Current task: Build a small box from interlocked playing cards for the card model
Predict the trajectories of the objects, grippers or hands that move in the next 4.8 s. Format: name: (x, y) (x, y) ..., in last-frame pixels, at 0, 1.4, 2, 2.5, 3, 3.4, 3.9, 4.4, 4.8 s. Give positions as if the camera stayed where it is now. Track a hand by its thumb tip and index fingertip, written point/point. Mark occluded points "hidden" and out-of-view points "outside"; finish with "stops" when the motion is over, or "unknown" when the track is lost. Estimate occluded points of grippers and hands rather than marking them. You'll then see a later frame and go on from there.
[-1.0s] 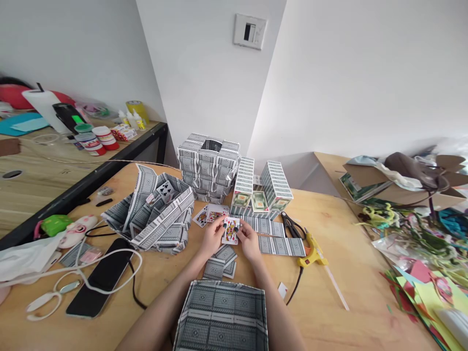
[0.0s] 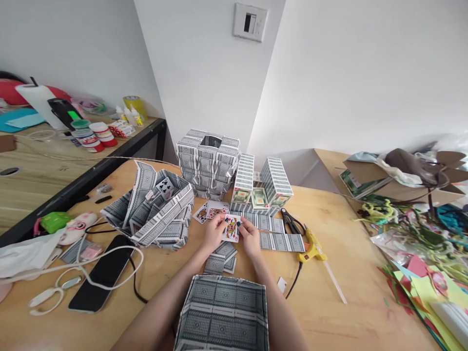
left hand: (226, 222)/(228, 218) (223, 223)/(227, 219) (221, 224)/(226, 224) (220, 226)/(223, 227) (224, 226)/(226, 219) (229, 222)/(226, 222) (227, 219)/(223, 226) (225, 217)/(221, 227) (228, 224)/(226, 227)
right hand: (239, 226)/(236, 218) (236, 223)/(234, 222) (236, 226)/(233, 226) (233, 222)/(234, 231) (232, 224)/(231, 230) stops

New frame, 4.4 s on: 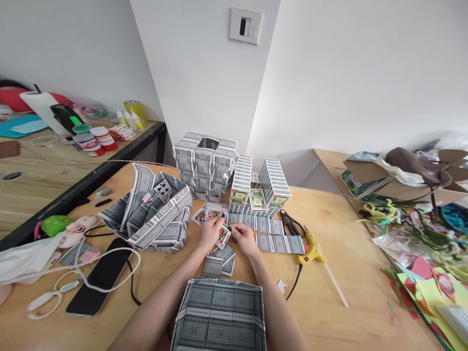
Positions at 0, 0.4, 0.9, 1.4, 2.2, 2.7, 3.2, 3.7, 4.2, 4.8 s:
folded playing-card square with court-card face: (223, 236) (225, 234) (228, 234) (227, 233) (231, 232) (231, 235) (230, 225) (227, 227) (227, 228) (225, 231)
left hand: (223, 219)/(219, 229) (227, 226)/(225, 228) (225, 225)/(226, 231) (224, 224)/(226, 228) (226, 228)/(228, 225) (223, 229)/(228, 232) (225, 229)/(226, 228) (222, 227)/(221, 230) (224, 229)/(223, 228) (221, 224)/(223, 226)
right hand: (230, 229)/(228, 231) (232, 228)/(230, 229) (229, 225)/(229, 229) (232, 230)/(230, 229) (236, 226)/(236, 226) (236, 225)/(235, 226) (238, 224)/(238, 226) (234, 228)/(235, 223) (233, 229)/(235, 225) (232, 227)/(232, 230)

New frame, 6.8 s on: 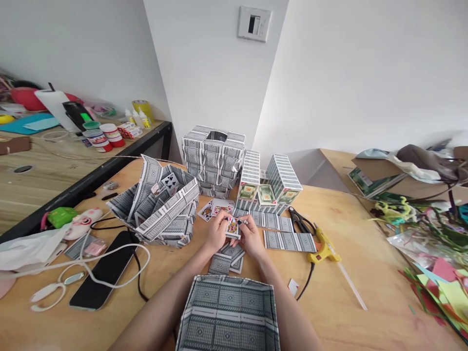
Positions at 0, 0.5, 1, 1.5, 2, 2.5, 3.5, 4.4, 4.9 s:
left hand: (225, 222)/(230, 222) (226, 224)/(230, 226) (225, 224)/(230, 225) (233, 222)/(232, 219) (232, 222)/(229, 229) (232, 222)/(229, 230) (230, 221)/(232, 209) (230, 220)/(236, 216) (229, 219)/(235, 215)
right hand: (238, 224)/(239, 221) (241, 224)/(239, 223) (238, 224)/(237, 231) (239, 223)/(236, 225) (236, 226)/(236, 227) (236, 227)/(234, 226) (239, 222)/(240, 218) (239, 227)/(235, 223) (242, 224)/(238, 225)

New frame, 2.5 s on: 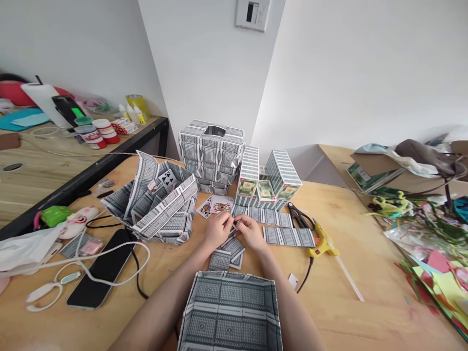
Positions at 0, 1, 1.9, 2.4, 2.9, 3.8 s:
folded playing-card square with court-card face: (233, 229) (235, 217) (236, 223) (236, 221) stops
left hand: (231, 218)/(228, 227) (229, 217)/(231, 205) (230, 217)/(236, 213) (228, 216)/(234, 212) (225, 214)/(223, 210) (233, 227)/(240, 208)
right hand: (236, 224)/(234, 223) (238, 218)/(239, 215) (238, 223)/(234, 219) (241, 220)/(237, 222) (247, 214)/(242, 217) (242, 217)/(238, 211)

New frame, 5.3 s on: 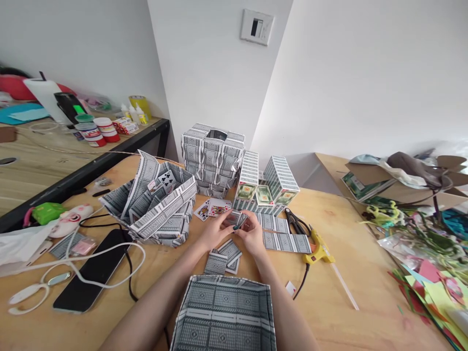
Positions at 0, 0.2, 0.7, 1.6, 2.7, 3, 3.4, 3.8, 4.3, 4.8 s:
left hand: (233, 228)/(235, 211) (236, 232)/(238, 215) (227, 227)/(232, 210) (222, 226)/(233, 213) (223, 227)/(234, 214) (222, 226)/(233, 212) (221, 226)/(234, 212) (227, 223)/(230, 207) (227, 219)/(224, 228) (221, 215)/(223, 226)
right hand: (236, 230)/(241, 214) (236, 231)/(237, 216) (245, 225)/(243, 209) (238, 225)/(237, 227) (237, 223)/(238, 229) (240, 221)/(235, 225) (235, 227)/(235, 225) (236, 226)/(240, 222) (236, 223)/(236, 230) (239, 221)/(240, 222)

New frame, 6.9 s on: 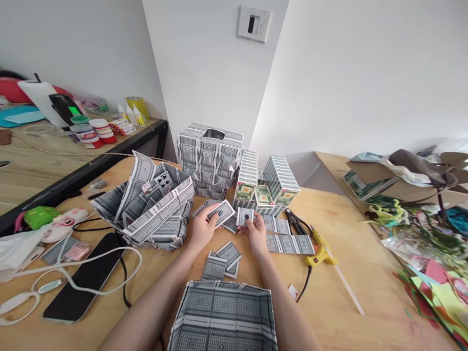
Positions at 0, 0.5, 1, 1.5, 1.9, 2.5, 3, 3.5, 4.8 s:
folded playing-card square with court-card face: (231, 223) (231, 223) hidden hidden hidden (232, 224) (222, 219) (219, 216) (218, 220)
folded gray playing-card square: (245, 216) (245, 218) (243, 221) (241, 223) (238, 224) (254, 218) (249, 217) (249, 215) (243, 220)
flat playing card with gray patterned back: (222, 214) (224, 217) (227, 223) (227, 226) (227, 227) (241, 213) (236, 211) (236, 211) (229, 221)
left hand: (217, 215)/(219, 205) (220, 217)/(222, 208) (221, 219)/(227, 215) (221, 221)/(226, 218) (219, 218)/(223, 211) (233, 234)/(234, 211) (220, 230)/(226, 207) (214, 227)/(223, 207) (213, 229)/(224, 212)
right hand: (247, 217)/(249, 215) (246, 217)/(249, 216) (242, 221)/(246, 216) (238, 223)/(241, 220) (235, 224)/(238, 219) (253, 217)/(258, 218) (247, 219)/(253, 216) (248, 220)/(254, 209) (242, 222)/(245, 214)

